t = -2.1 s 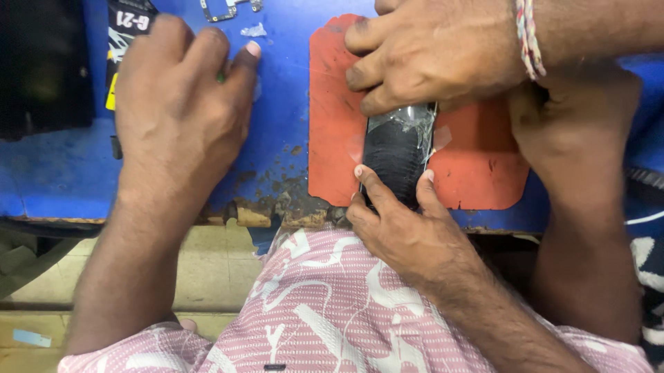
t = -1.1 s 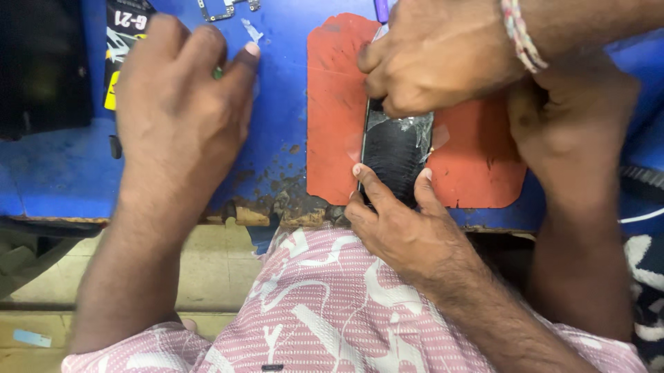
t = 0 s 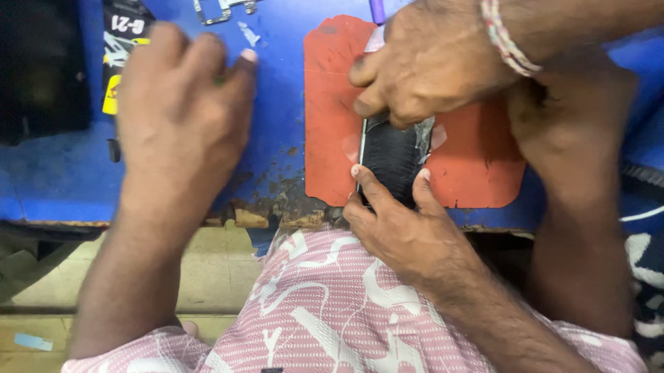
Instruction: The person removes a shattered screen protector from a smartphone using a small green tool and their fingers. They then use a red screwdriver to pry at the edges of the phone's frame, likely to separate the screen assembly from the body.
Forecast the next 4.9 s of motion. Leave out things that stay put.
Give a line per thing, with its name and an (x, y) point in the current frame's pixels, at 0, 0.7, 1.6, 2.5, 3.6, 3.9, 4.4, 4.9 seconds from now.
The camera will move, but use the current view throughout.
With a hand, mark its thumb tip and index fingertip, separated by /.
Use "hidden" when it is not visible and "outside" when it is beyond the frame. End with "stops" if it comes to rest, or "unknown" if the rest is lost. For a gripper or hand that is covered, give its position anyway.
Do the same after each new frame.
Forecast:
small green wire spool: (219, 79) (227, 70) (256, 138) (245, 206) (232, 210) (236, 189) (249, 179) (252, 173)
left hand: (231, 86)/(233, 72) (244, 89)/(262, 46) (280, 138)/(291, 116) (273, 205)/(282, 180) (259, 214)/(271, 188) (263, 192)/(276, 162) (274, 186)/(291, 156) (277, 177)/(292, 150)
right hand: (374, 224)/(369, 199) (378, 219)/(371, 199) (378, 226)/(364, 200) (378, 226)/(369, 201) (387, 227)/(368, 205) (388, 229)/(369, 205) (382, 227)/(370, 206) (376, 226)/(368, 203)

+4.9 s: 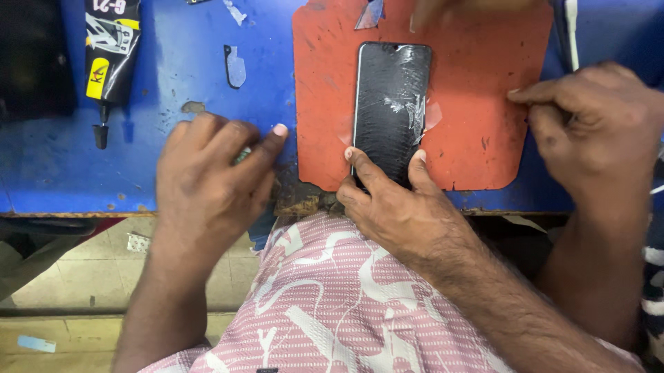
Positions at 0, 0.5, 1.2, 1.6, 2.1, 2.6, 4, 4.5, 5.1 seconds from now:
small green wire spool: (242, 155) (192, 136) (238, 125) (210, 135) (213, 116) (246, 106) (198, 117) (211, 116) hidden
left hand: (269, 160)/(282, 130) (226, 142)/(239, 109) (266, 136)/(288, 101) (243, 143)/(263, 115) (246, 130)/(269, 99) (277, 121)/(298, 92) (238, 126)/(255, 102) (244, 132)/(263, 100) (161, 132)/(165, 94)
right hand: (372, 210)/(364, 187) (361, 205)/(363, 188) (372, 207)/(359, 188) (363, 205)/(345, 182) (356, 206)/(353, 187) (364, 207)/(358, 190) (386, 213)/(356, 181) (405, 165)/(394, 149) (419, 138)/(404, 136)

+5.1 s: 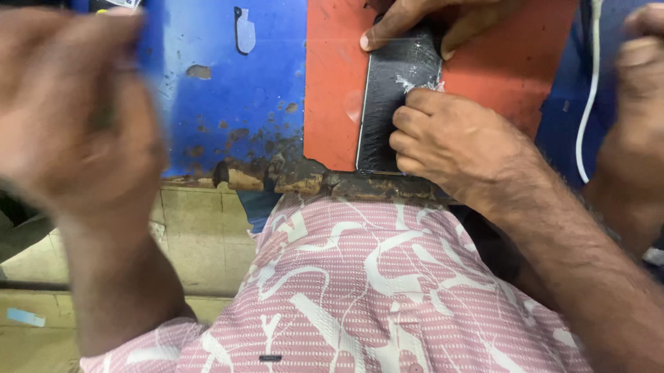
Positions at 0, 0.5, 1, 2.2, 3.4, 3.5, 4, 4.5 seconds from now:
black smartphone with cracked screen: (398, 95) (398, 95) (398, 95) (437, 81) (443, 101) (430, 113) (401, 109) (401, 112)
left hand: (166, 89)/(173, 47) (149, 137)/(141, 127) (158, 67)/(165, 37) (397, 149)/(402, 98) (444, 85)/outside (472, 92)/(487, 3) (438, 70)/(459, 21) (440, 88)/(460, 20)
right hand: (431, 121)/(415, 119) (439, 128)/(427, 137) (411, 199)/(436, 162) (419, 200)/(489, 159) (465, 154)/(505, 67) (449, 164)/(482, 78) (448, 144)/(459, 103) (456, 124)/(459, 92)

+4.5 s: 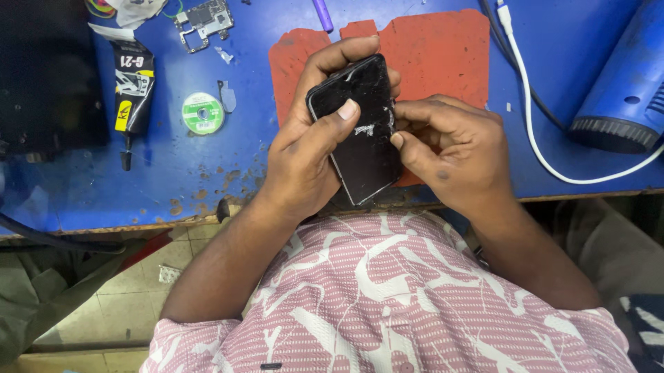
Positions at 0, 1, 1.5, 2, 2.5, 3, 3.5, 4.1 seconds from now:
black smartphone with cracked screen: (357, 133) (331, 121) (317, 122) (313, 42) (317, 31) (318, 48) (320, 45) (330, 52)
left hand: (352, 108)/(362, 57) (317, 112)/(312, 38) (292, 99)/(301, 31) outside outside outside outside outside
right hand: (395, 134)/(390, 109) (363, 121)/(352, 84) (377, 100)/(357, 59) unknown

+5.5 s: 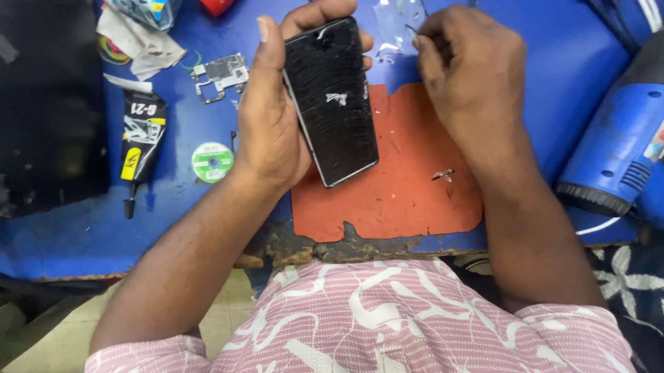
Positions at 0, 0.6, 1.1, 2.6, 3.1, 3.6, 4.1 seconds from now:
black smartphone with cracked screen: (332, 103) (337, 105) (345, 109) (332, 104) (329, 103) (327, 106) (336, 113)
left hand: (262, 24)/(344, 20) (278, 50)/(353, 27) (294, 65)/(366, 37) (271, 59)/(344, 30) (249, 26)/(334, 22) (247, 23)/(335, 24) (342, 75)/(340, 27)
right hand: (422, 44)/(426, 41) (368, 96)/(372, 92) (374, 96)/(379, 92) (366, 92)/(372, 84) (417, 50)/(411, 51) (420, 43)/(407, 32) (369, 126)/(369, 102)

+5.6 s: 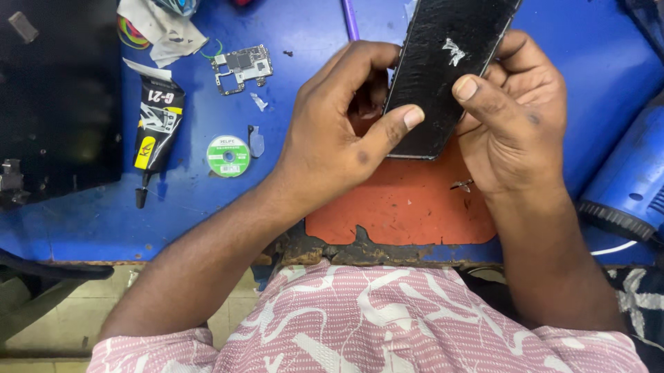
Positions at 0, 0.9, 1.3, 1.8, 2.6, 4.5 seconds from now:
black smartphone with cracked screen: (448, 60) (458, 50) (412, 84) (402, 43) (336, 80) (258, 275)
red plastic-handled tool: outside outside outside outside hidden (410, 71)
left hand: (416, 111)/(403, 66) (409, 117)/(417, 44) (365, 112)/(389, 55) (406, 103)/outside (333, 37)/(351, 33) (233, 245)/(261, 196)
right hand: (463, 82)/(478, 55) (469, 77)/(501, 21) (477, 69)/(484, 51) (462, 83)/(456, 41) (635, 76)/(629, 73) outside

